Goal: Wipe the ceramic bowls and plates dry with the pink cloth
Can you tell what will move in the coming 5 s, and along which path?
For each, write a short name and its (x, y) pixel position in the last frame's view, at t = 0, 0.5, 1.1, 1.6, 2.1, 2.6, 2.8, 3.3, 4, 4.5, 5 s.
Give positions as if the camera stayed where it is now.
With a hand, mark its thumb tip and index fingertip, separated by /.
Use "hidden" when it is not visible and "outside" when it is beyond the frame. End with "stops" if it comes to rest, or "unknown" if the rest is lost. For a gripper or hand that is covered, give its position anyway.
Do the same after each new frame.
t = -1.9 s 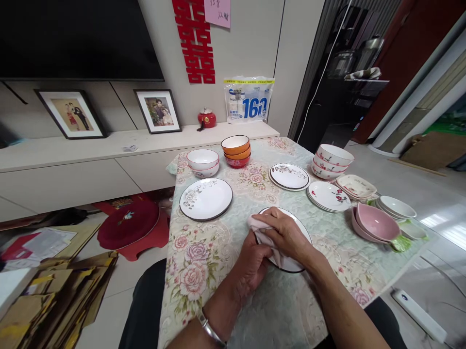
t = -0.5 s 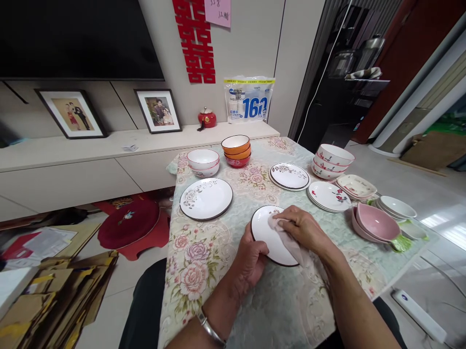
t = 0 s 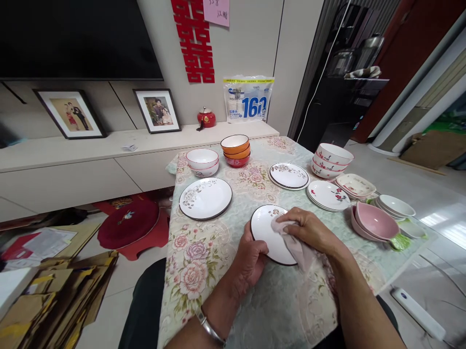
white floral plate with dark rim: (277, 236) (278, 236) (279, 237) (282, 240) (282, 238) (286, 244) (286, 243) (281, 239) (286, 242) (282, 240) (281, 235)
pink cloth: (294, 244) (291, 249) (287, 246) (283, 246) (277, 231) (277, 231) (284, 227) (270, 231) (271, 244) (272, 235) (283, 233)
left hand: (268, 252)/(263, 217) (269, 252)/(262, 215) (269, 254)/(262, 215) (269, 252)/(265, 214) (274, 253)/(269, 215) (272, 256)/(273, 219) (272, 254)/(272, 219) (275, 255)/(270, 218) (277, 258)/(279, 231) (276, 257)/(269, 219) (271, 249)/(268, 215)
right hand: (286, 227)/(274, 223) (281, 233)/(269, 230) (277, 229)/(265, 226) (276, 225)/(267, 220) (280, 216)/(273, 209) (279, 215)/(273, 207) (291, 211)/(287, 208) (272, 219)/(264, 211) (267, 229)/(253, 226) (276, 222)/(266, 218) (286, 218)/(277, 214)

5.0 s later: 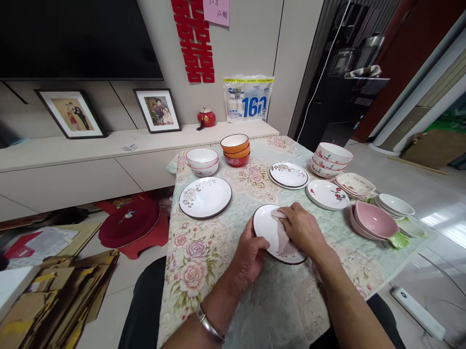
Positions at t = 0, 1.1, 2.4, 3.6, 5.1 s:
pink cloth: (282, 232) (281, 232) (273, 240) (287, 240) (277, 249)
left hand: (270, 247)/(267, 213) (272, 249)/(273, 221) (273, 257)/(272, 219) stops
right hand: (285, 217)/(276, 213) (281, 218)/(273, 213) (271, 223)/(260, 217) (291, 223)/(289, 226) (271, 231)/(258, 228)

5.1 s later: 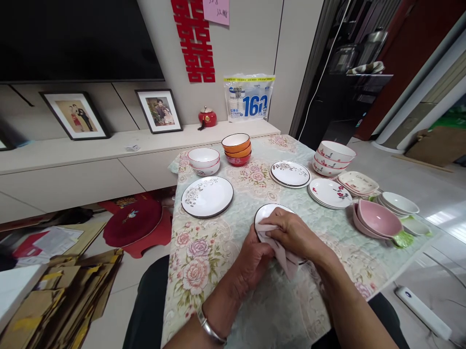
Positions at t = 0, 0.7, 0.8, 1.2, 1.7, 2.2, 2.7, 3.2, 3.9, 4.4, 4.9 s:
white floral plate with dark rim: (282, 234) (281, 234) (281, 234) (282, 234) (285, 235) (285, 236) (282, 235) (276, 228) (271, 224) stops
pink cloth: (280, 247) (292, 256) (296, 249) (282, 250) (277, 226) (269, 226) (282, 229) (287, 232) (296, 242) (286, 264) (259, 252)
left hand: (276, 256)/(275, 219) (276, 255)/(275, 218) (275, 255)/(274, 217) (278, 257)/(276, 221) (278, 259)/(273, 216) (278, 259)/(274, 218) (275, 256)/(272, 217) (274, 250)/(265, 213) (269, 246)/(258, 212) (266, 236)/(260, 209) (247, 217)/(272, 216)
right hand: (273, 229)/(260, 227) (280, 235)/(267, 234) (286, 229)/(275, 227) (273, 230)/(261, 228) (282, 209)/(278, 201) (272, 213)/(265, 203) (292, 213)/(294, 216) (293, 215)/(297, 217) (298, 223)/(291, 223) (281, 241)/(277, 240) (258, 235)/(252, 232)

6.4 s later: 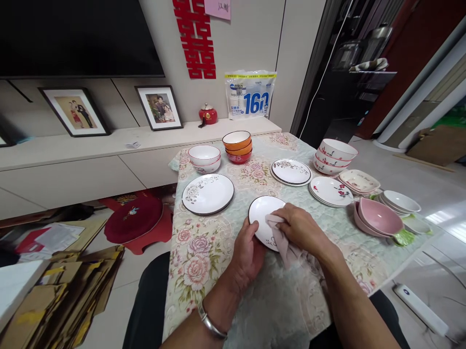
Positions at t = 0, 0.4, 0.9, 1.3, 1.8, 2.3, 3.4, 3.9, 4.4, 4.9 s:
pink cloth: (282, 240) (282, 236) (275, 228) (271, 243) (272, 246) (271, 245) (275, 239) stops
left hand: (262, 221)/(261, 209) (262, 221)/(263, 210) (269, 229)/(266, 210) (271, 234)/(267, 212) (270, 238)/(268, 213) (271, 239)/(267, 213) (272, 239)/(267, 213) (272, 237)/(266, 211) (273, 242)/(268, 213) (272, 243)/(269, 214)
right hand: (283, 223)/(273, 222) (286, 217)/(283, 220) (279, 215)/(277, 217) (272, 221)/(269, 223) (272, 223)/(271, 226) (274, 222)/(272, 226) (273, 220)/(271, 221) (275, 217)/(272, 217) (274, 218)/(270, 217) (272, 217)/(266, 216)

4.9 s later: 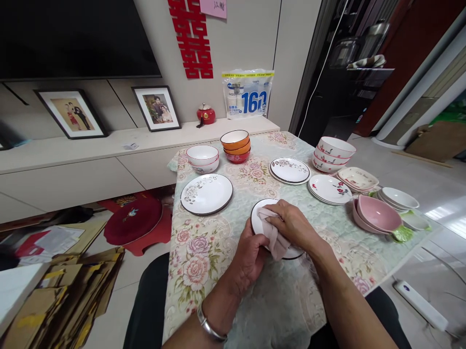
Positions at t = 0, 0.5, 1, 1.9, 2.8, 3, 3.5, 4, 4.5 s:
pink cloth: (274, 236) (271, 234) (275, 239) (289, 236) (285, 241) (284, 239) stops
right hand: (271, 216)/(265, 215) (270, 216)/(262, 212) (273, 220)/(270, 219) (284, 218)/(278, 215) (277, 222)/(272, 219) (276, 220)/(271, 218) (276, 220)/(271, 217) (274, 221)/(270, 220) (272, 220)/(270, 221)

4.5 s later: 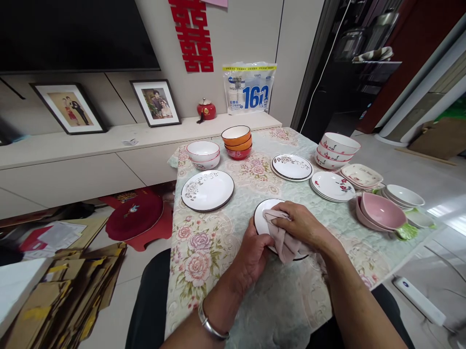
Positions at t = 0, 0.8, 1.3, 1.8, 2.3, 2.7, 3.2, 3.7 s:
pink cloth: (283, 238) (280, 240) (287, 246) (280, 239) (276, 236) (281, 221) (288, 233) (292, 247)
right hand: (274, 217)/(272, 218) (274, 222)/(269, 220) (281, 223)/(278, 222) (275, 227)/(263, 223) (271, 224)/(259, 218) (283, 206)/(277, 198) (293, 215)/(293, 217) (283, 231)/(272, 228)

